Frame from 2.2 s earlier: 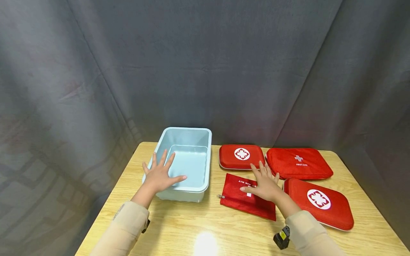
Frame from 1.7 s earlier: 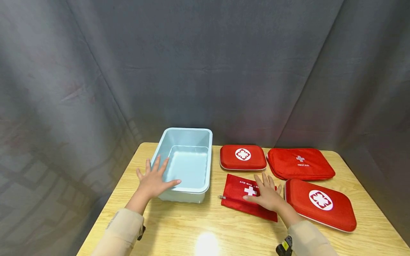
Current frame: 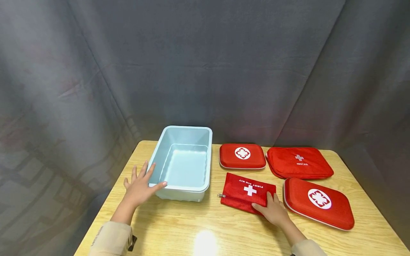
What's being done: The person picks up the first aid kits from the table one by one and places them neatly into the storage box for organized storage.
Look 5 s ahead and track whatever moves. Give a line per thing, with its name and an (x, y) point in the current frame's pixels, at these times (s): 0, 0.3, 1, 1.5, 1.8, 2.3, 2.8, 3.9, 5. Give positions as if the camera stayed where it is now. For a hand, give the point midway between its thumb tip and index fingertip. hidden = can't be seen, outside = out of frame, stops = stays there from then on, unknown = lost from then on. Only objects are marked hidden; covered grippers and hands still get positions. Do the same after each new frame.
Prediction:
flat red first aid zipper pouch: (249, 194) (249, 194) (249, 194) (249, 194) (249, 194) (247, 191) (244, 190) (246, 178) (248, 169)
right hand: (265, 201) (269, 201) (272, 205) (273, 205) (273, 209) (270, 203) (270, 201) (273, 190) (275, 185)

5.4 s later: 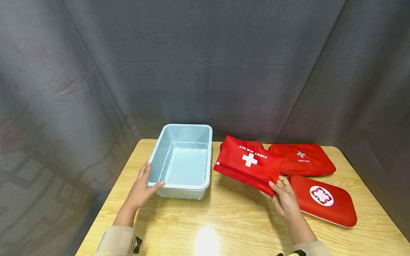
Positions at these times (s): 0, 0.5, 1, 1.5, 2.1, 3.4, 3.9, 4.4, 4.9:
flat red first aid zipper pouch: (249, 164) (246, 162) (241, 158) (235, 158) (230, 157) (219, 157) (214, 157) (210, 157) (206, 157)
right hand: (276, 181) (273, 178) (268, 174) (263, 173) (259, 171) (247, 167) (242, 165) (238, 163) (233, 161)

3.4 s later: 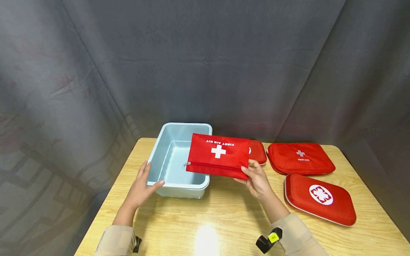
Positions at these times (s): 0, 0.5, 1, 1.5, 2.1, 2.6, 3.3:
flat red first aid zipper pouch: (218, 156) (213, 155) (209, 155) (205, 155) (203, 155) (200, 155) hidden
right hand: (247, 166) (242, 163) (237, 161) (233, 159) (229, 157) (225, 155) unknown

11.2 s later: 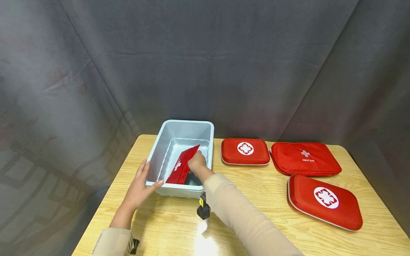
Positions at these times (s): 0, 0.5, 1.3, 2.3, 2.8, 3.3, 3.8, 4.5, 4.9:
right hand: (194, 160) (194, 161) (189, 177) (184, 161) (184, 159) (196, 156) (216, 152) (234, 156) (244, 161)

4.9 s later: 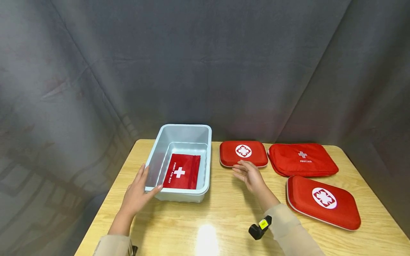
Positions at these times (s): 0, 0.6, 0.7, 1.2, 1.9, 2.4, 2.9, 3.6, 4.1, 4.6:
right hand: (242, 163) (251, 167) (252, 167) (258, 166) (266, 165) (265, 163) (264, 161) stops

